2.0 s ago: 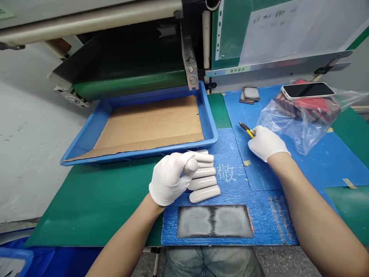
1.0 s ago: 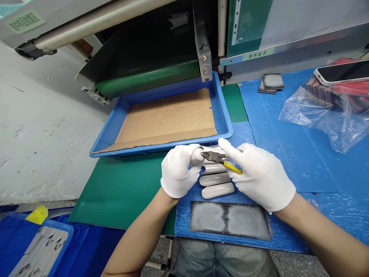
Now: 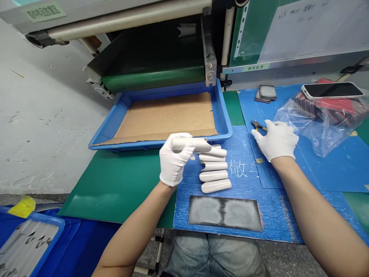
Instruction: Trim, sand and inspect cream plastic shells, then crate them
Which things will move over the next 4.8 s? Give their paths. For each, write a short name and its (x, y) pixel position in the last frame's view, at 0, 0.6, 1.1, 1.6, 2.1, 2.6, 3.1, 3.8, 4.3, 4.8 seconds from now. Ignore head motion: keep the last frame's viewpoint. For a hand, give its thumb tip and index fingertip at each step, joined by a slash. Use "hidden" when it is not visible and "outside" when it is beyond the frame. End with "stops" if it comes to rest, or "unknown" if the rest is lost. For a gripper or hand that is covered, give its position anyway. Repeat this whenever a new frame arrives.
cream plastic shell: (191, 145) (220, 159) (225, 154) (226, 154) (224, 158) (222, 167) (221, 165) (214, 161) (214, 168) (217, 174)
left hand: (195, 143)/(190, 140) (223, 167)/(221, 152) (223, 164)/(221, 149) unknown
right hand: (255, 129)/(265, 123) (223, 158)/(222, 144) (230, 152)/(224, 139) (236, 156)/(228, 129) (222, 166)/(220, 153) (221, 169)/(216, 159) (219, 170)/(217, 158) (219, 174)/(218, 159) (218, 175)/(216, 161) (217, 174)/(213, 162)

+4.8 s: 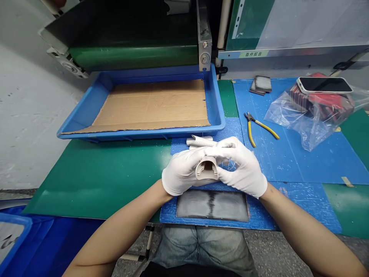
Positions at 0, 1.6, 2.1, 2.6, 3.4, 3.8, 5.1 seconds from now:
cream plastic shell: (206, 168) (213, 159) (155, 168) (178, 204) (195, 200) hidden hidden
cream plastic shell: (209, 179) (209, 179) (199, 192) (211, 192) (227, 215) hidden hidden
left hand: (214, 170)/(219, 155) (214, 163)/(210, 152) (175, 175)/(166, 157) (183, 211)/(180, 199) (204, 208)/(195, 195) (200, 215)/(190, 200) (194, 227)/(191, 207)
right hand: (207, 167)/(203, 154) (208, 166)/(204, 146) (197, 195)/(207, 179) (211, 190)/(211, 178) (226, 206)/(228, 195) (227, 211)/(230, 201) (231, 229)/(234, 213)

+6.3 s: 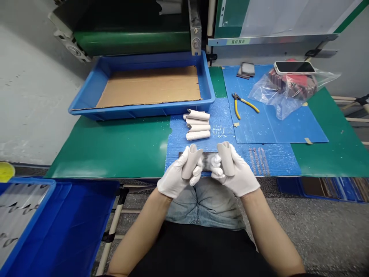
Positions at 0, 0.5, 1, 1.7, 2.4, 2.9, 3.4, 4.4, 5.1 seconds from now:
cream plastic shell: (191, 162) (182, 153) hidden hidden (180, 168) (197, 171) (169, 156) (186, 160) (188, 160)
cream plastic shell: (227, 158) (229, 155) hidden hidden (234, 167) (217, 168) (219, 165) (224, 161) (221, 160)
left hand: (189, 147)/(200, 165) (191, 154)/(184, 158) (195, 162)/(187, 156) (197, 170)/(189, 162) (187, 174)/(184, 164) (195, 160)/(208, 173) (173, 158)/(169, 159) (194, 166)/(188, 158) (190, 166)/(183, 159)
right hand: (227, 145)/(218, 159) (222, 157)/(224, 155) (218, 159)/(221, 155) (213, 170)/(219, 165) (229, 171)/(231, 160) (217, 158)/(208, 171) unknown

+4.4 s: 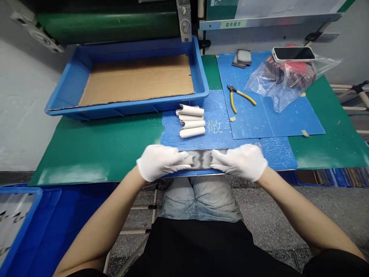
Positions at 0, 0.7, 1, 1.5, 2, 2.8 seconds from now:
cream plastic shell: (182, 160) (184, 159) (185, 159) (190, 161) (185, 157) (186, 159)
cream plastic shell: (221, 158) (218, 158) (215, 159) (212, 160) (217, 158) hidden
left hand: (189, 166)/(183, 158) (186, 166)/(178, 158) (186, 167)/(179, 158) (191, 170)/(187, 157) (182, 162)/(185, 153) (186, 167)/(184, 156)
right hand: (215, 165)/(216, 153) (214, 166)/(219, 155) (212, 166)/(217, 155) (210, 167)/(213, 155) (223, 165)/(217, 155) unknown

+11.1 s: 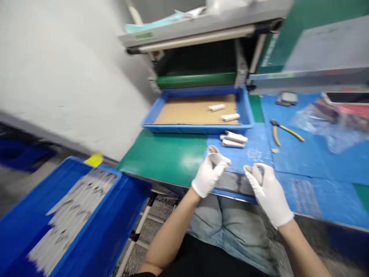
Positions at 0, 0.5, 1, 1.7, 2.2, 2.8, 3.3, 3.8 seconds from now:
cream plastic shell: (214, 156) (216, 170) (211, 174) hidden hidden (223, 179) (237, 187) (232, 183)
cream plastic shell: (257, 174) (283, 193) (284, 192) hidden hidden (286, 190) (260, 191) (257, 186)
left hand: (226, 158)/(225, 159) (215, 172)/(218, 167) (219, 176)/(213, 167) (226, 179)/(221, 173) (225, 179)/(221, 172) (231, 186)/(228, 175) (234, 179)/(249, 191) (229, 173)/(245, 186)
right hand: (249, 172)/(258, 165) (279, 192)/(277, 189) (275, 191)/(274, 181) (269, 189)/(270, 186) (266, 188)/(267, 186) (278, 195)/(270, 184) (260, 184)/(253, 192) (258, 183)/(254, 188)

